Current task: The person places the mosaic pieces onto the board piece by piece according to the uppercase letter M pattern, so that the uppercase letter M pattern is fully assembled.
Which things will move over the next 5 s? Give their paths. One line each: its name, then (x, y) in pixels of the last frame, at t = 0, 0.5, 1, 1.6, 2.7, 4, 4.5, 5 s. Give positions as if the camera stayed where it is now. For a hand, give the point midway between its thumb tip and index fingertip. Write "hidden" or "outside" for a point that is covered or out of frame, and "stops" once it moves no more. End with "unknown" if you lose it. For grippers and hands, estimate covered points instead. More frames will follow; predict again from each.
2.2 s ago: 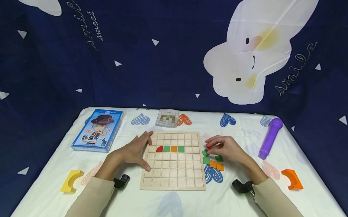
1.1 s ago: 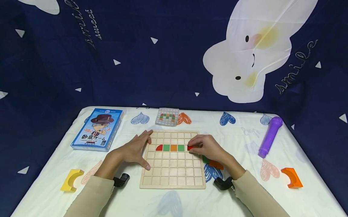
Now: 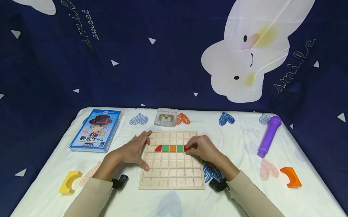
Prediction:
green square tile: (205, 152) (205, 152) (205, 152) (205, 152) (205, 152) (205, 153) (205, 149) (193, 149)
right hand: (182, 152) (181, 152) (181, 152) (186, 153) (200, 154) (200, 156) (201, 151) (190, 151)

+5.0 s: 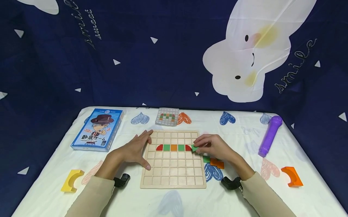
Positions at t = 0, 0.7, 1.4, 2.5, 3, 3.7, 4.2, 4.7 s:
green square tile: (194, 148) (172, 154) (160, 154) stops
right hand: (192, 150) (168, 157) (155, 157) (154, 159) (154, 159) (154, 159) (158, 156) (176, 154)

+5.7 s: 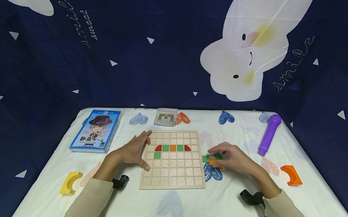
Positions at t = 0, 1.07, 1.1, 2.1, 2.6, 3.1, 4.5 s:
orange square tile: (213, 162) (213, 162) (213, 162) (209, 157) (198, 159) (179, 163) (156, 163)
right hand: (207, 160) (208, 165) (208, 165) (204, 159) (194, 162) (175, 166) (152, 167)

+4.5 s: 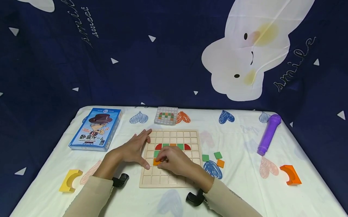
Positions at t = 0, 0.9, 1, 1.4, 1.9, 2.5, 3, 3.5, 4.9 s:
right hand: (152, 166) (153, 167) (153, 167) (152, 167) (158, 165) (188, 160) (202, 158) stops

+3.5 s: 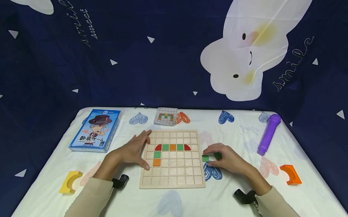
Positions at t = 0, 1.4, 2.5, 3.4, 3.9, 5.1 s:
green square tile: (206, 159) (205, 159) (193, 151) (173, 153) stops
right hand: (202, 161) (202, 161) (189, 154) (169, 155) (169, 157) (168, 159)

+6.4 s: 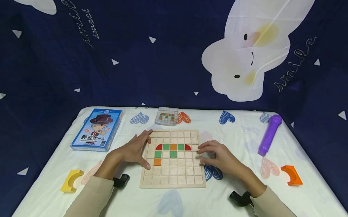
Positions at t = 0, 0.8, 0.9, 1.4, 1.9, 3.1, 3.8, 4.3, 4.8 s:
green square tile: (218, 156) (218, 156) (218, 156) (219, 156) (219, 157) (213, 155) (193, 154) (188, 154) (188, 155)
right hand: (196, 159) (213, 158) (213, 158) (213, 160) (214, 161) (210, 157) (190, 156) (185, 157) (185, 158)

